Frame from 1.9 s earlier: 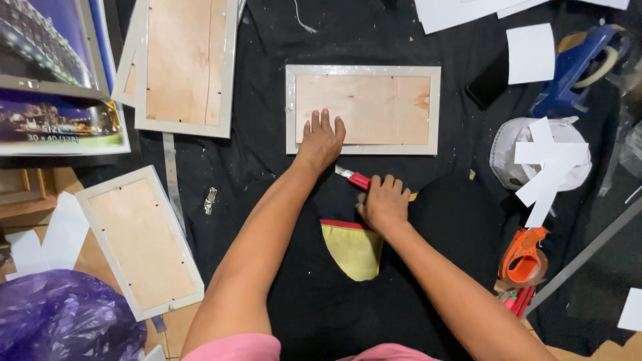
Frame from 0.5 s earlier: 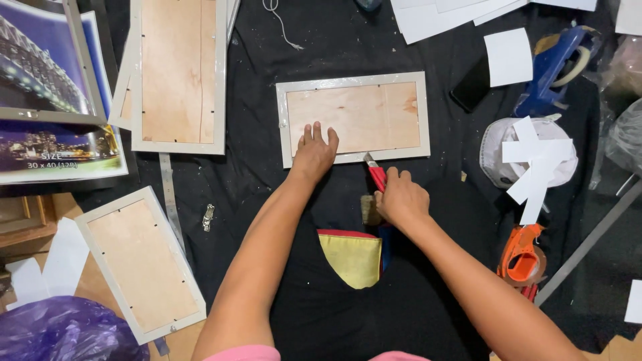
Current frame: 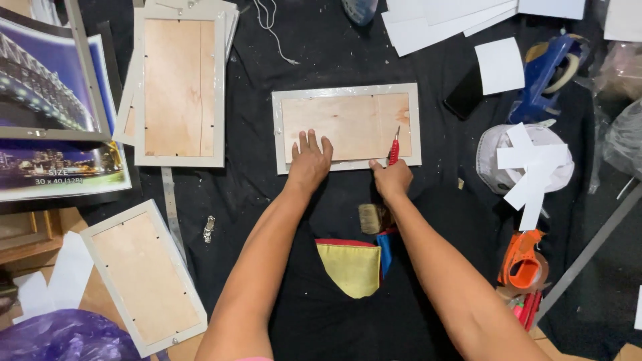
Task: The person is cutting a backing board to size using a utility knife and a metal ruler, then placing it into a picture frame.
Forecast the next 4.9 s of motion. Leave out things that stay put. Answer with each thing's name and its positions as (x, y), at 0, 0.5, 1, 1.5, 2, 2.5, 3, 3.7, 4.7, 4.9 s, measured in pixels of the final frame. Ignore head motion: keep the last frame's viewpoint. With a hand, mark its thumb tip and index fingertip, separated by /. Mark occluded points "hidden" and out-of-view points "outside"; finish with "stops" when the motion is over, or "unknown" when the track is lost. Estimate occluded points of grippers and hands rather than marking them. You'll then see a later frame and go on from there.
red utility knife: (394, 151) (409, 149) (380, 79) (370, 71) (368, 72) (368, 79) (428, 123) (428, 123) (416, 115) (399, 95)
plywood backing board: (347, 127) (346, 123) (346, 124) (344, 122) (343, 123) (342, 122) (350, 112) (367, 109) (352, 91) (358, 91)
light grey picture frame: (347, 128) (348, 125) (346, 122) (343, 122) (343, 122) (343, 122) (345, 125) (341, 132) (340, 155) (340, 157)
left hand: (318, 152)/(323, 136) (323, 140)/(323, 134) (331, 148)/(335, 130) (331, 143)/(339, 127) (330, 143)/(334, 129) (339, 140)/(338, 134) (352, 133)/(357, 124) (374, 138)/(382, 126) (299, 112)/(304, 110) (302, 112)/(310, 113)
right hand: (371, 164)/(390, 168) (388, 158)/(394, 164) (379, 97)/(386, 84) (370, 89)/(377, 77) (366, 90)/(369, 68) (381, 88)/(373, 79) (413, 133)/(424, 132) (410, 135)/(422, 133) (395, 114)/(400, 116) (378, 96)/(384, 105)

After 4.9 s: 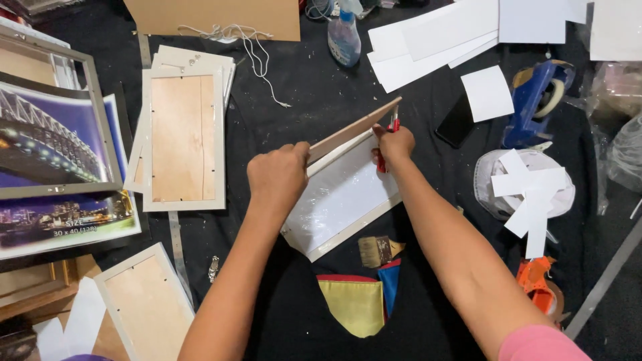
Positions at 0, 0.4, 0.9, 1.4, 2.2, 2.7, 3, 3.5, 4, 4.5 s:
red utility knife: (392, 130) (386, 117) (384, 118) (366, 158) (420, 136) (435, 145) stops
plywood backing board: (346, 133) (330, 146) (334, 142) (310, 123) (298, 105) (305, 118) (308, 112) stops
light grey picture frame: (339, 192) (343, 188) (340, 188) (337, 186) (337, 186) (337, 186) (341, 186) (357, 174) stops
clear plastic film: (323, 203) (323, 203) (323, 203) (323, 203) (323, 203) (323, 203) (319, 202) (287, 208) (246, 209) (246, 209)
white paper sheet: (341, 193) (341, 193) (341, 193) (341, 193) (341, 193) (341, 193) (341, 193) (341, 193) (341, 193) (359, 176)
left hand: (295, 156)/(303, 156) (303, 152)/(310, 148) (289, 151)/(296, 149) (270, 125)/(271, 116) (260, 115)/(258, 107) (284, 151)/(258, 145) (293, 194)/(255, 194) (291, 179)/(286, 178) (326, 180)/(292, 150) (348, 202)/(325, 164)
right hand: (376, 129)/(382, 137) (361, 134)/(385, 131) (366, 131)/(384, 137) (370, 168)/(370, 151) (411, 150)/(425, 132) (354, 203)/(387, 178) (359, 192)/(363, 193) (302, 206)/(295, 200) (358, 197)/(411, 171) (365, 195)/(411, 167)

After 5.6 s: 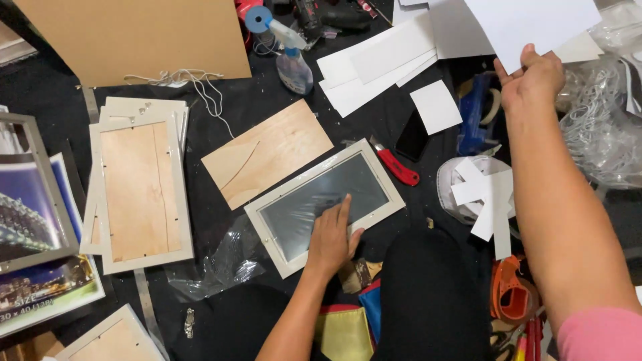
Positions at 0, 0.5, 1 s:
white paper sheet: (532, 22) (482, 32) (482, 32)
left hand: (361, 230)/(347, 196) (360, 217)/(352, 222) (368, 215)/(361, 208)
right hand: (531, 50)/(536, 44) (568, 87)/(561, 83) (540, 71)/(541, 67)

